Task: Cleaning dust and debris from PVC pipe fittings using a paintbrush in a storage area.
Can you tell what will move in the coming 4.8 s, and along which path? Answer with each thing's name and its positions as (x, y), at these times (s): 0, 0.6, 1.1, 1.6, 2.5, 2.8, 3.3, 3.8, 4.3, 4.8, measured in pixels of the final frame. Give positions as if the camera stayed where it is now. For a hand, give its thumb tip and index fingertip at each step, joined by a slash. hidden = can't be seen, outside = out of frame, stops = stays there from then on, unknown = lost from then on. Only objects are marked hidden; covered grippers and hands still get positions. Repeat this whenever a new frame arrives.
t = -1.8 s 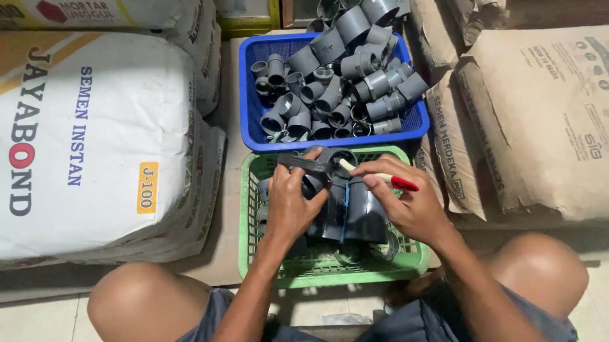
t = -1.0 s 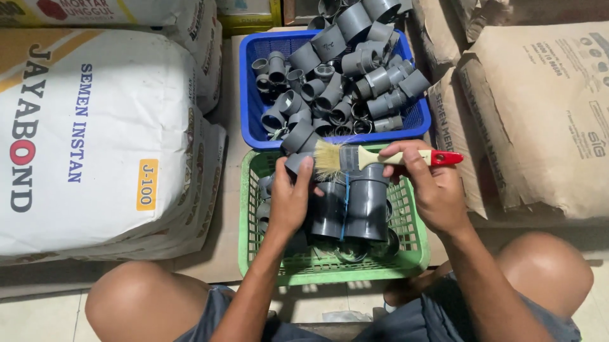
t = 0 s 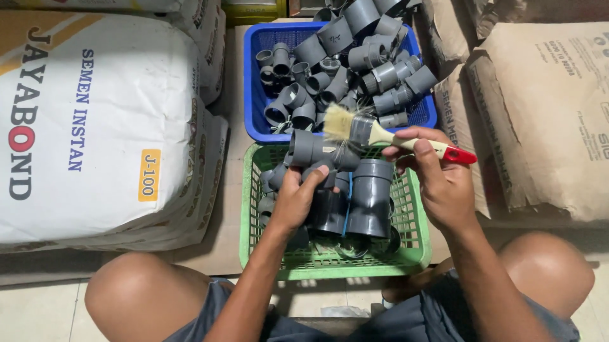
paintbrush with cream and red handle: (394, 140) (394, 152) (393, 149) (393, 150) (391, 148) (381, 146) (377, 152) (374, 152) (387, 148) (367, 157)
gray PVC tee fitting: (322, 155) (309, 150) (320, 155) (318, 153) (319, 153) (320, 153) (332, 155) (320, 153) stops
left hand: (334, 170)/(329, 159) (305, 158)/(325, 163) (316, 165)/(331, 171) (315, 163)/(329, 166) (316, 165)/(329, 163) (316, 166)/(330, 161) (326, 172)/(334, 163) (316, 165)/(330, 166) stops
right hand: (422, 139)/(401, 135) (420, 139)/(396, 145) (423, 137)/(398, 138) (426, 137)/(398, 139) (420, 136)/(392, 136) (416, 134)/(389, 133) (402, 139)/(376, 137) (402, 143)/(376, 139) (422, 136)/(392, 131) (386, 156)/(376, 127)

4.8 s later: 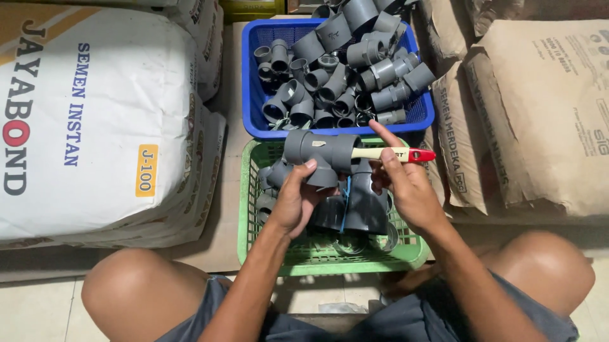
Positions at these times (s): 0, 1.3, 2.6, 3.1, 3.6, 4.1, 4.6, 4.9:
paintbrush with cream and red handle: (366, 153) (360, 135) (446, 129) (400, 154) (419, 134) (392, 159) (399, 158) (433, 155)
gray PVC tee fitting: (321, 154) (304, 144) (326, 140) (325, 147) (323, 141) (327, 160) (332, 157) (336, 155)
left hand: (313, 162)/(329, 160) (292, 157)/(315, 154) (336, 172)/(332, 155) (345, 184)/(332, 149) (344, 170)/(322, 140) (335, 181)/(322, 150) (339, 183)/(335, 139) (335, 179)/(328, 140)
right hand: (385, 152)/(375, 123) (390, 190)/(388, 165) (516, 132)/(474, 128) (450, 140)/(417, 147) (481, 138)/(441, 131) (415, 158)/(392, 163) (419, 152)/(397, 162) (467, 142)/(444, 155)

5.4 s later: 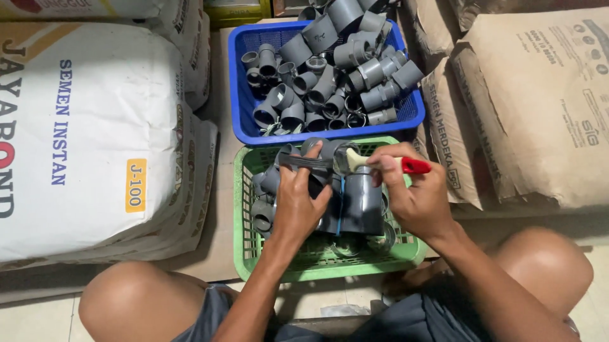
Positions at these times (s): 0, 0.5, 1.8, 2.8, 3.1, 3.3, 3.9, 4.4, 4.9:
paintbrush with cream and red handle: (373, 161) (382, 153) (365, 153) (360, 157) (364, 137) (314, 166) (302, 145) (259, 123) (287, 141)
gray PVC tee fitting: (327, 160) (327, 158) (343, 173) (340, 184) (351, 172) (363, 158) (371, 157) (363, 141) (357, 153)
left hand: (329, 185)/(320, 139) (332, 186)/(322, 139) (330, 179)/(339, 177) (298, 170)/(315, 149) (326, 188)/(334, 186) (320, 164)/(330, 164) (298, 141)/(308, 136) (256, 121)/(266, 116) (286, 135)/(296, 131)
right hand: (383, 155)/(366, 164) (409, 144)/(385, 150) (366, 152)/(345, 159) (348, 203)/(337, 166) (367, 177)/(347, 150) (369, 149)/(350, 127) (373, 147)/(359, 137) (362, 145)/(359, 129) (348, 171)/(354, 136)

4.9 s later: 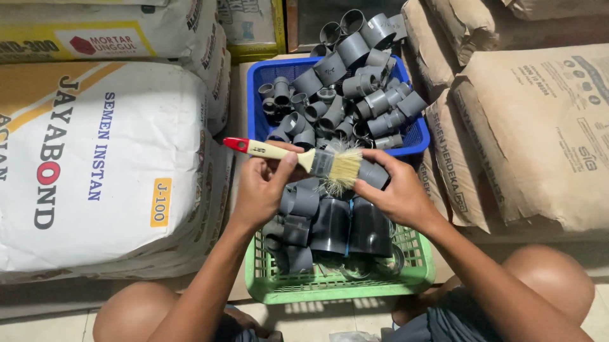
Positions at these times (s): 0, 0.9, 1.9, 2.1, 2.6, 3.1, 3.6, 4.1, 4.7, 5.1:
paintbrush with cream and red handle: (297, 158) (255, 137) (293, 153) (309, 166) (305, 161) (294, 155) (308, 165) (307, 163) (307, 160) (309, 165)
gray PVC tee fitting: (360, 169) (363, 158) (368, 164) (359, 169) (368, 165) (371, 161) (360, 168) (363, 167) (377, 160) (383, 155)
left hand: (296, 152)/(305, 149) (252, 133)/(262, 131) (293, 152)/(300, 145) (312, 168)/(316, 158) (310, 164)/(316, 153) (290, 155)/(299, 146) (303, 166)/(314, 156) (301, 165)/(312, 154) (298, 161)/(310, 149) (309, 166)/(317, 155)
right hand: (352, 186)/(358, 154) (362, 178)/(370, 143) (384, 142)/(372, 142) (369, 153)/(360, 153) (386, 140)/(372, 143) (390, 135)/(375, 138) (373, 149)/(361, 148) (379, 151)/(368, 148) (388, 143)/(382, 137) (395, 131)/(384, 129)

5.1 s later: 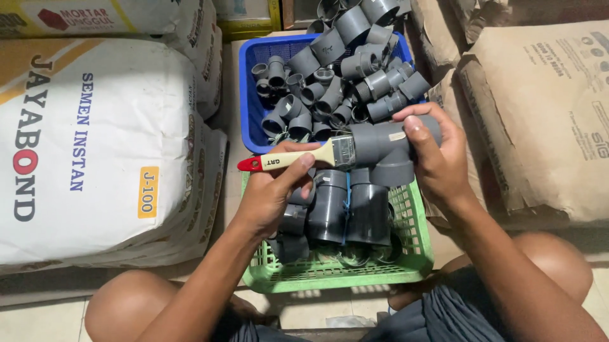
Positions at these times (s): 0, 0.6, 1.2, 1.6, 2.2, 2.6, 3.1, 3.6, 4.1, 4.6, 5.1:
paintbrush with cream and red handle: (312, 156) (312, 162) (303, 154) (302, 157) (305, 152) (300, 152) (297, 148) (296, 148) (293, 153) (295, 151) (297, 146)
gray PVC tee fitting: (390, 145) (366, 162) (379, 152) (375, 157) (364, 155) (362, 152) (381, 141) (358, 144) (345, 156) (350, 151) (356, 143)
left hand: (312, 157)/(320, 145) (309, 158)/(321, 154) (301, 150)/(310, 143) (305, 152)/(313, 145) (309, 149)/(317, 142) (298, 151)/(312, 142) (298, 146)/(308, 135) (295, 145)/(305, 136) (304, 156)/(310, 149) (302, 151)/(309, 144) (295, 144)/(303, 135)
right hand: (404, 121)/(392, 118) (372, 148)/(366, 142) (395, 130)/(384, 126) (390, 136)/(381, 128) (383, 177)/(387, 125) (394, 147)/(385, 123) (411, 137)/(406, 109) (379, 157)/(387, 113) (364, 170)/(372, 118) (366, 163)/(376, 110) (372, 152)/(387, 143)

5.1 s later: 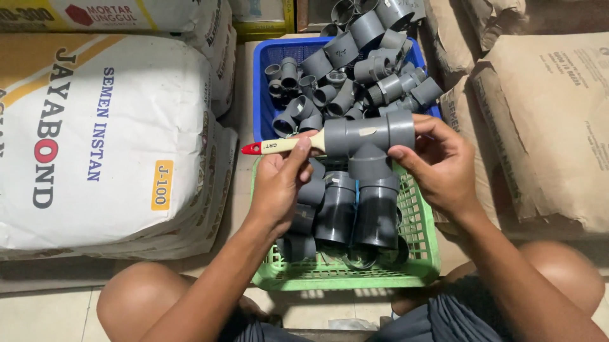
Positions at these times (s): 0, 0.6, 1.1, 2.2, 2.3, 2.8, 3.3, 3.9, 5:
paintbrush with cream and red handle: (309, 143) (308, 147) (305, 143) (307, 144) (295, 136) (295, 143) (299, 148) (310, 153) (289, 136)
gray PVC tee fitting: (369, 141) (367, 145) (367, 145) (376, 142) (383, 140) (370, 148) (370, 145) (372, 135) (369, 144)
left hand: (307, 140)/(315, 131) (316, 145)/(322, 138) (309, 141)/(317, 133) (314, 147)/(317, 132) (298, 138)/(304, 124) (299, 145)/(306, 134) (309, 149)/(314, 140) (317, 154)/(321, 147) (297, 136)/(300, 130)
right hand: (386, 151)/(401, 142) (385, 151)/(387, 139) (389, 148)/(387, 135) (374, 162)/(390, 113) (385, 159)/(402, 108) (373, 168)/(380, 123) (373, 161)/(379, 123) (379, 152)/(390, 112) (368, 160)/(382, 116)

